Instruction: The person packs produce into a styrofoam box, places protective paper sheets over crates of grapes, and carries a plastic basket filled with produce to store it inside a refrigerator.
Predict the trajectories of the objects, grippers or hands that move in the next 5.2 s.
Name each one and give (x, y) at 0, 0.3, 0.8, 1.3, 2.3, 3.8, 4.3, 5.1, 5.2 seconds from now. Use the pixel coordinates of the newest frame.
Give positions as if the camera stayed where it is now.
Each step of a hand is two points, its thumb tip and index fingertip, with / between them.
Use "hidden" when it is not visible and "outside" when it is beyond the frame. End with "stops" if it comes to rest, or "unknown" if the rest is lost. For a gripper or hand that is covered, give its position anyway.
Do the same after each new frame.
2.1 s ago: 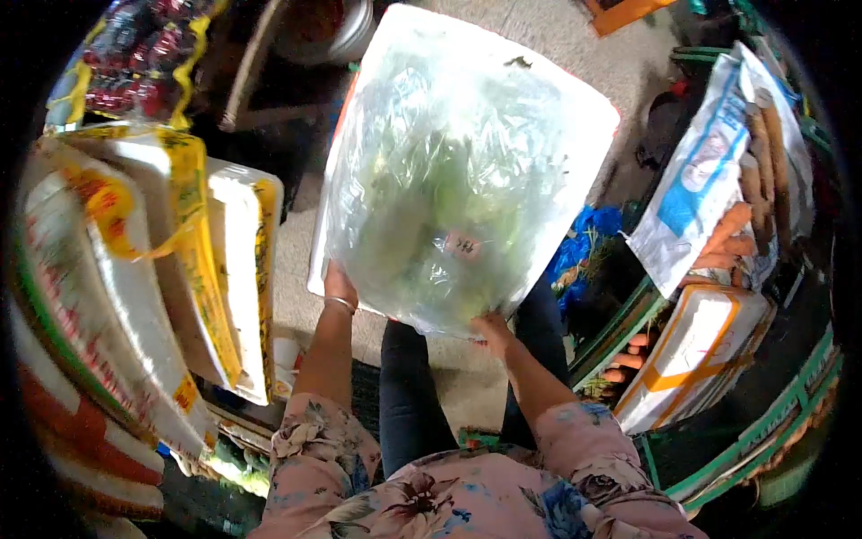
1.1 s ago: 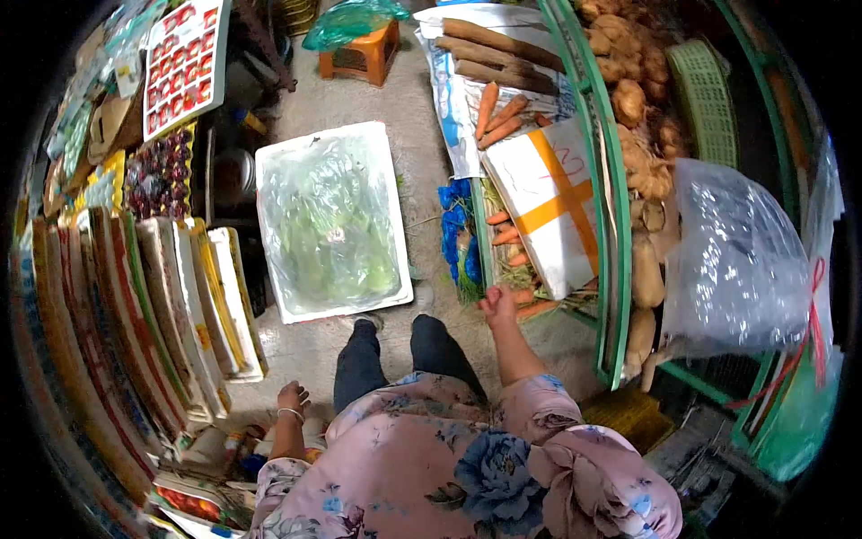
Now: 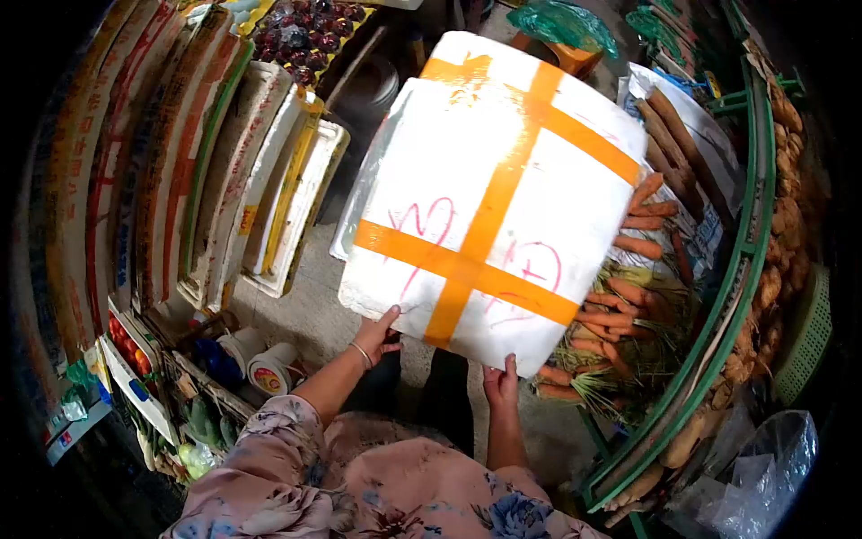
white styrofoam lid with orange tape: (496, 195) (429, 192) (445, 179) (450, 177) (458, 184) (409, 176) (409, 176) (409, 176) hidden
left hand: (402, 310)/(392, 305) (360, 271)/(344, 276) (366, 205)/(329, 193) (373, 169)/(364, 190) (369, 172)/(344, 185) (333, 421)/(331, 410) (298, 410)/(301, 407) (237, 413)/(240, 412) (229, 423)/(232, 427)
right hand: (514, 356)/(510, 345) (458, 308)/(450, 309) (507, 222)/(534, 228) (514, 199)/(516, 215) (524, 206)/(535, 217) (461, 336)/(470, 340) (363, 346)/(370, 337) (232, 341)/(237, 339) (206, 321)/(211, 318)

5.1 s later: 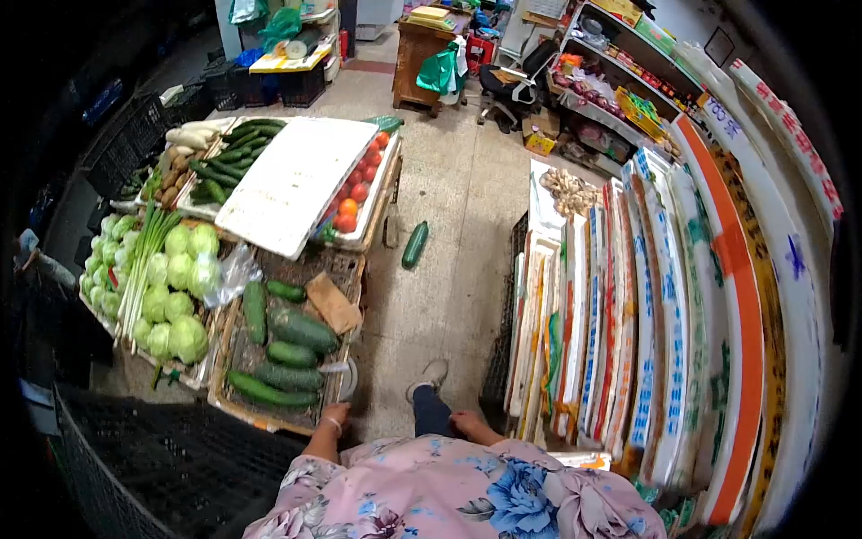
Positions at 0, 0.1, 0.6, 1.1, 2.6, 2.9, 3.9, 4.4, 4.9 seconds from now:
left hand: (346, 403)/(348, 407) (330, 393)/(330, 401) (365, 321)/(364, 332) (412, 176)/(408, 177) (381, 78)/(383, 80) (361, 100)/(361, 103) (323, 47)/(323, 49) (358, 28)/(358, 28) (362, 24)/(361, 26)
right hand: (450, 418)/(449, 418) (454, 379)/(454, 380) (476, 256)/(477, 261) (504, 225)/(504, 233) (454, 89)/(453, 91) (421, 69)/(422, 71) (386, 40)/(386, 42) (392, 16)/(392, 18) (413, 28)/(415, 30)

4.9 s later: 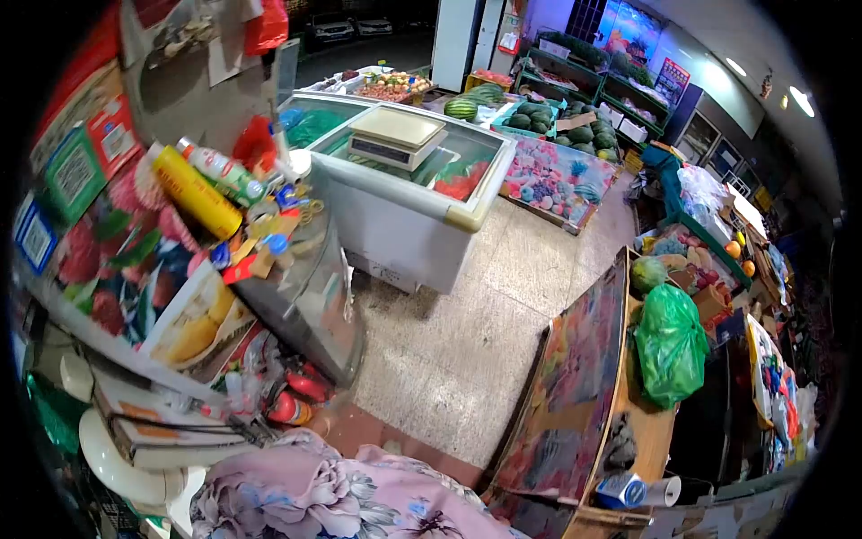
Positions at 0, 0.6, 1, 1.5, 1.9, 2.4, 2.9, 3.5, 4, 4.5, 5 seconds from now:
left hand: (339, 427)/(335, 430) (470, 326)/(466, 330) (482, 285)/(483, 288) (531, 158)/(529, 157) (499, 137)/(491, 135) (500, 132)/(495, 134) (494, 135)/(492, 133) (464, 124)/(458, 126) (444, 158)/(445, 160) (364, 131)/(365, 134) (338, 112)/(340, 112)
right hand: (488, 504)/(491, 508) (558, 351)/(553, 357) (557, 262)/(553, 266) (588, 259)/(585, 263) (584, 233)/(584, 236) (553, 155)/(551, 158) (514, 145)/(512, 149) (480, 136)/(480, 137) (420, 108)/(422, 109) (400, 107)/(401, 109) (386, 117)/(386, 118)

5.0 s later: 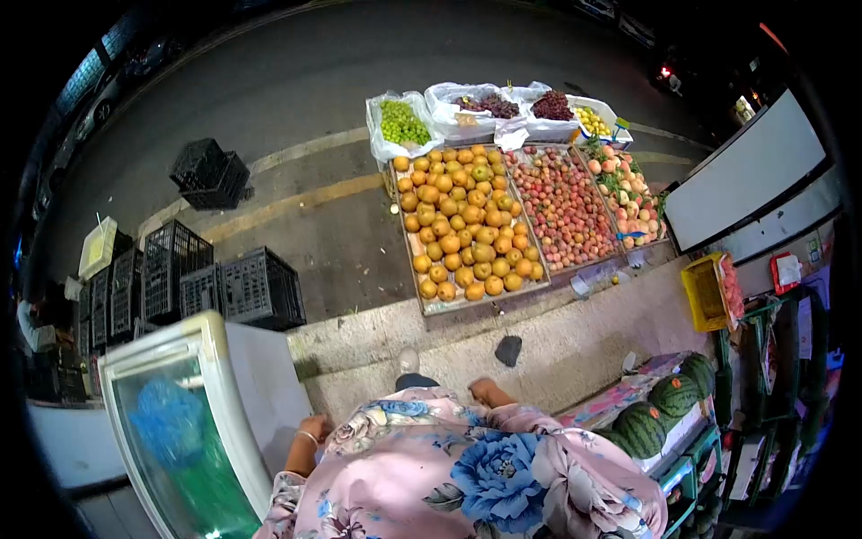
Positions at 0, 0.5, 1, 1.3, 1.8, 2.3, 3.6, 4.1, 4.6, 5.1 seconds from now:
left hand: (322, 411)/(325, 414) (312, 326)/(315, 326) (260, 265)/(259, 268) (265, 209)/(267, 213) (257, 147)/(258, 150) (302, 64)/(302, 67) (454, 45)/(454, 48) (481, 60)/(480, 60) (512, 79)/(512, 80) (547, 92)/(545, 93)
right hand: (475, 399)/(476, 397) (403, 245)/(407, 251) (386, 250)/(390, 252) (363, 187)/(365, 187) (337, 127)/(340, 130) (361, 115)/(362, 119) (413, 31)/(410, 32) (455, 39)/(453, 42) (466, 41)/(464, 43) (490, 47)/(487, 48)

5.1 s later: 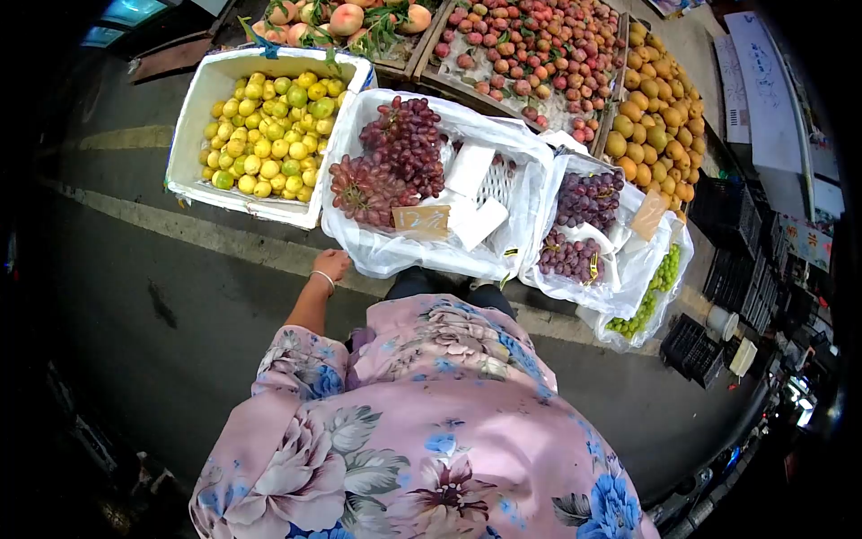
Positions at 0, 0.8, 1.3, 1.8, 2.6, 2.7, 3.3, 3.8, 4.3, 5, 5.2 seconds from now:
dark red grape bunch: (405, 141) (400, 140) (403, 148) (469, 170) (481, 177) (482, 176) (491, 170) stops
light red grape bunch: (368, 190) (368, 190) (368, 190) (368, 190) (368, 190) (368, 190) (376, 185) (378, 187) (383, 187) (469, 213) (478, 224)
cardboard price sign: (422, 221) (422, 221) (422, 221) (422, 221) (422, 221) (422, 221) (429, 230) (523, 241) (524, 253) (525, 261) (525, 265)
left hand: (344, 251)/(345, 253) (350, 273)/(352, 275) (337, 327)/(338, 329) (347, 286)/(348, 286) (358, 289)/(359, 290) (355, 267)/(357, 272) (351, 185)/(338, 188) (350, 179)/(334, 185) (367, 185)/(355, 202) (459, 225)/(452, 232) (451, 226)/(449, 232)
right hand: (540, 401)/(545, 400) (412, 137)/(421, 129) (387, 127)/(394, 128) (484, 177)/(499, 189) (505, 150)/(512, 155) (507, 157)/(514, 159) (447, 238)/(452, 234) (530, 259)/(528, 263) (529, 273)/(526, 276) (534, 278)/(531, 280) (534, 282)/(531, 285)

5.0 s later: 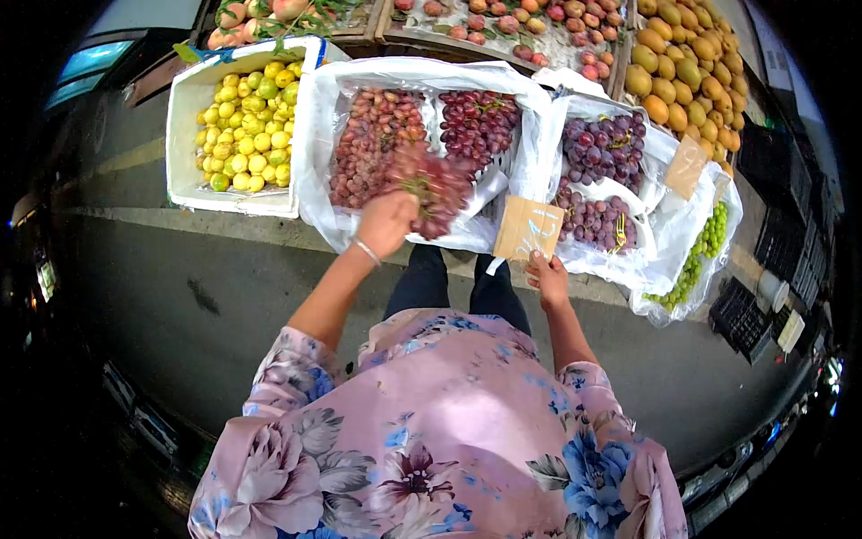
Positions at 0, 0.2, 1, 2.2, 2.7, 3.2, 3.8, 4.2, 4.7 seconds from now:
light red grape bunch: (428, 189) (464, 192) (448, 182) stops
cardboard price sign: (528, 230) (528, 235) (438, 138) (419, 125) (419, 125) (419, 125) (419, 125) (419, 125) hidden
white protective liner sheet: (438, 236) (438, 236) (409, 230) (407, 226) (409, 197) (412, 196) (409, 204) (417, 195) (421, 236)
white packet with blue print: (567, 80) (567, 80) (567, 80) (567, 80) (567, 80) (567, 80) (588, 88) (597, 22) (393, 97)
left hand: (413, 205)/(410, 214) (429, 199)/(428, 206) (391, 230)/(373, 212) (320, 206)/(324, 202) (323, 148)/(329, 147) (336, 160)/(322, 148) (371, 200)/(363, 199) (404, 151)/(396, 139) (353, 190)/(384, 203)
right hand: (536, 252)/(535, 253) (537, 257)/(535, 259) (447, 149)/(452, 151) (494, 239)/(486, 243) (511, 213)/(509, 217) (528, 221)/(528, 214) (554, 78)/(548, 71) (619, 4)/outside (418, 133)/(420, 119)

